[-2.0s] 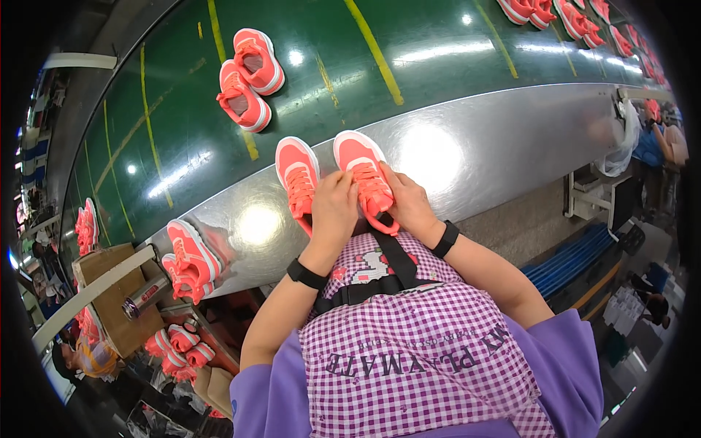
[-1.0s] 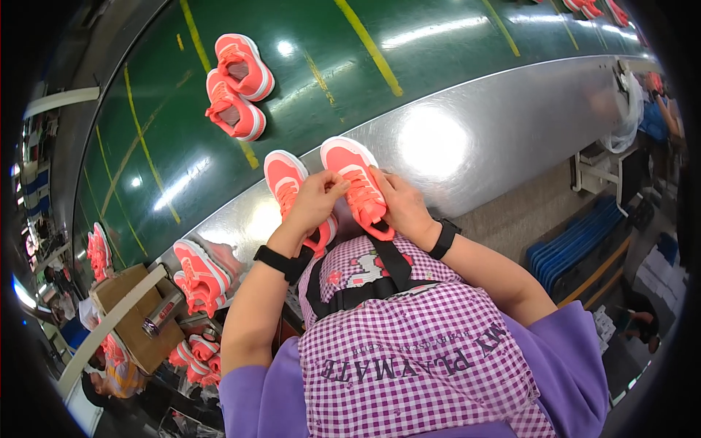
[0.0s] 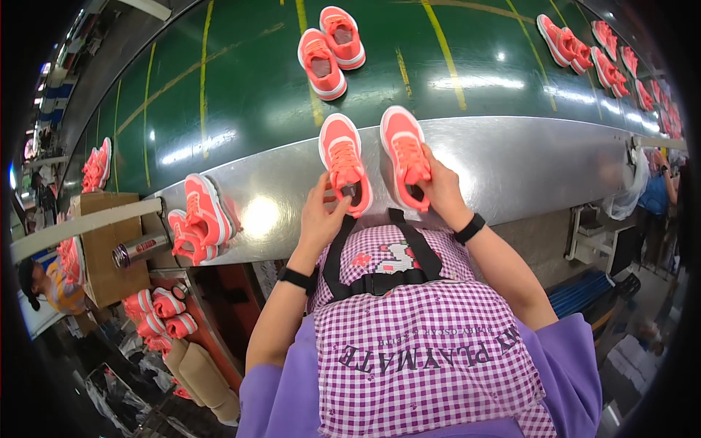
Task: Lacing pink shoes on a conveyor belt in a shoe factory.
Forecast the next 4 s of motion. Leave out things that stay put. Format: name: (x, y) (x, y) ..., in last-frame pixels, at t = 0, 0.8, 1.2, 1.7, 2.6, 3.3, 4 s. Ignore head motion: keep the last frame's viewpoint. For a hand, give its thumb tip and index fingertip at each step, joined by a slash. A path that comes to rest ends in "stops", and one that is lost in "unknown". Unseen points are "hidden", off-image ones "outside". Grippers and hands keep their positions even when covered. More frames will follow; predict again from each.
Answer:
left hand: (351, 199)/(326, 172) (364, 182)/(367, 175) (335, 177)/(333, 160) (351, 171)/(350, 173) (324, 150)/(321, 149) (369, 177)/(367, 167) (361, 165)/(359, 171)
right hand: (412, 181)/(422, 144) (366, 173)/(369, 140) (364, 176)/(372, 144) (366, 179)/(374, 147) (372, 189)/(377, 154) (369, 186)/(375, 152) (366, 189)/(374, 152)

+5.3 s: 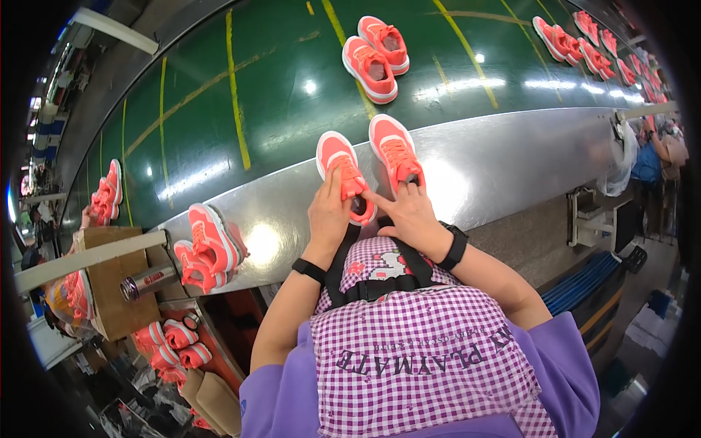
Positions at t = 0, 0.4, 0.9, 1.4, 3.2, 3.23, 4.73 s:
pink sneaker with white sole: (396, 155) (407, 162) (503, 106) (517, 41) stops
pink sneaker with white sole: (343, 175) (384, 174) (475, 106) (492, 34) stops
pink sneaker with white sole: (384, 45) (384, 45) (384, 45) (384, 45) (377, 174) stops
left hand: (350, 194)/(332, 165) (365, 196)/(343, 160) (349, 211)/(328, 185) (344, 220)/(321, 196) (375, 213)/(373, 197) (384, 206)/(384, 191) (366, 183)/(367, 176)
right hand: (383, 230)/(368, 191) (373, 232)/(378, 207) (459, 157)/(470, 143) (443, 75)/(444, 53) (386, 199)/(393, 163) (383, 197)/(388, 161) (379, 210)/(390, 170)

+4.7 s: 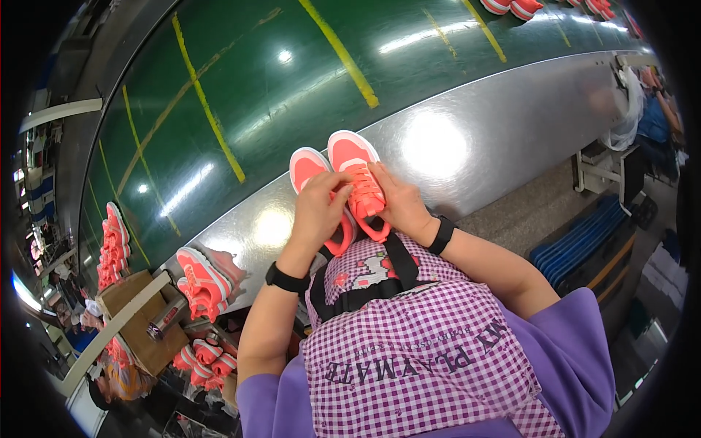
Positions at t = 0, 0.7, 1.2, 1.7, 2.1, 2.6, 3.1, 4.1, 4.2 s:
left hand: (349, 188)/(348, 179) (375, 192)/(363, 191) (369, 188)/(359, 186) (315, 209)/(310, 197) (358, 183)/(353, 183) (358, 191)/(345, 195) (352, 190)/(345, 198) (365, 199)/(359, 173) (364, 198)/(359, 172)
right hand: (370, 206)/(373, 162) (371, 205)/(373, 163) (376, 206)/(374, 163) (374, 197)/(377, 153) (373, 196)/(376, 153) (373, 204)/(374, 161) (374, 207)/(375, 163) (375, 183)/(380, 142) (376, 183)/(381, 143)

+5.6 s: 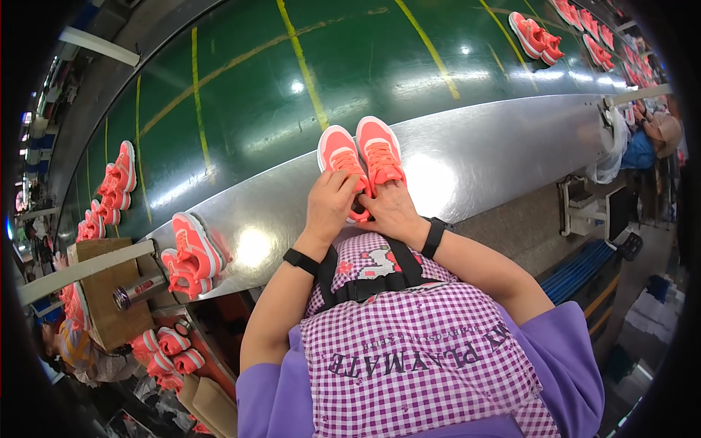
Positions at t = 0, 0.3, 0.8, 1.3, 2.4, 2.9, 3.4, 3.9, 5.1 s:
pink sneaker with white sole: (381, 159) (387, 161) (466, 87) (489, 28) (504, 44) stops
pink sneaker with white sole: (343, 168) (346, 169) (424, 98) (458, 32) (483, 42) stops
pink sneaker with white sole: (125, 166) (125, 166) (125, 166) (125, 166) (125, 166) (125, 166) (125, 166) (132, 165) (302, 184)
pink sneaker with white sole: (114, 188) (114, 188) (114, 188) (114, 188) (114, 188) (114, 188) (114, 188) (122, 182) (268, 193)
left hand: (356, 192)/(360, 175) (353, 199)/(358, 183) (342, 219)/(321, 195) (359, 225)/(333, 203) (373, 206)/(351, 183) (323, 210)/(317, 193) (195, 199)/(191, 189) (160, 183)/(141, 172) (308, 224)/(299, 214)
right hand: (362, 223)/(365, 199) (361, 228)/(367, 209) (429, 148)/(438, 132) (469, 59)/(472, 47) (412, 193)/(407, 166) (413, 179)/(418, 151) (357, 218)/(348, 195) (347, 236)/(350, 215) (311, 203)/(322, 175)

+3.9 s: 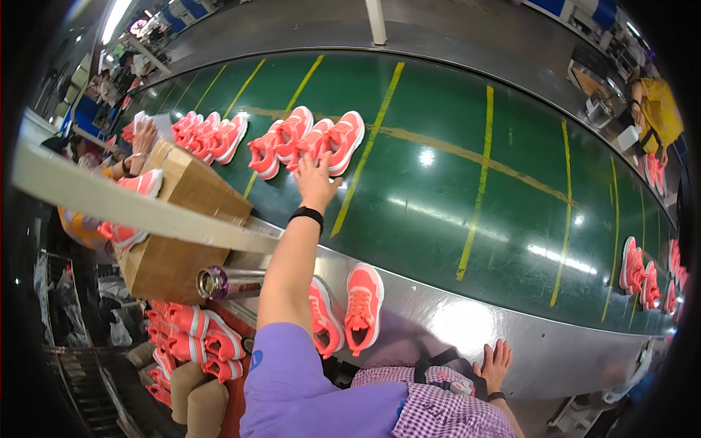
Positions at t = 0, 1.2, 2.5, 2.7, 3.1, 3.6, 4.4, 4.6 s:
pink sneaker with white sole: (344, 142) (520, 327) (529, 346) (524, 344) (523, 343) (526, 344) (529, 344) (528, 350)
pink sneaker with white sole: (313, 146) (496, 320) (512, 335) stops
left hand: (339, 181)/(328, 151) (478, 350)/(474, 335) (519, 344)/(522, 335) (518, 344)/(517, 338) (520, 347)/(511, 344) (522, 351)/(513, 350) (515, 354)/(517, 343) (516, 357)/(514, 347)
right hand: (476, 364)/(488, 349) (489, 333)/(507, 314) (500, 349)/(520, 326) (500, 347)/(520, 327) (504, 348)/(520, 330) (506, 355)/(522, 335) (511, 355)/(528, 333) (515, 360)/(533, 340)

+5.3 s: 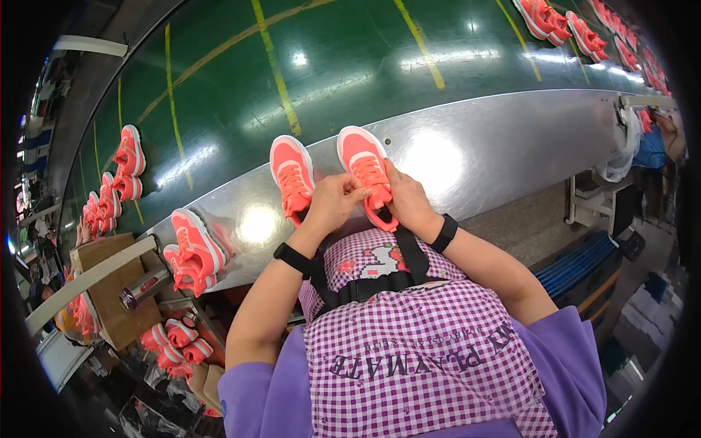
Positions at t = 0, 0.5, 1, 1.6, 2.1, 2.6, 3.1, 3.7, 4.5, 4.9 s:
pink sneaker with white sole: (368, 176) (369, 176) (377, 168) (389, 148) stops
pink sneaker with white sole: (294, 177) (294, 177) (294, 187) (295, 185) (296, 177) (301, 181) (302, 179) (304, 182) stops
left hand: (366, 191)/(358, 194) (342, 167)/(337, 159) (329, 235)/(314, 218) (318, 197)/(301, 184) (323, 197)/(324, 192) (299, 193)/(298, 180) (314, 178)/(309, 176) (317, 187)/(315, 184) (309, 189)/(308, 191) (283, 189)/(280, 181)
right hand: (385, 195)/(388, 157) (386, 194)/(389, 158) (391, 181)/(395, 149) (334, 196)/(326, 166) (323, 188)/(327, 173) (321, 192)/(327, 172) (323, 189)/(327, 173) (331, 194)/(326, 175) stops

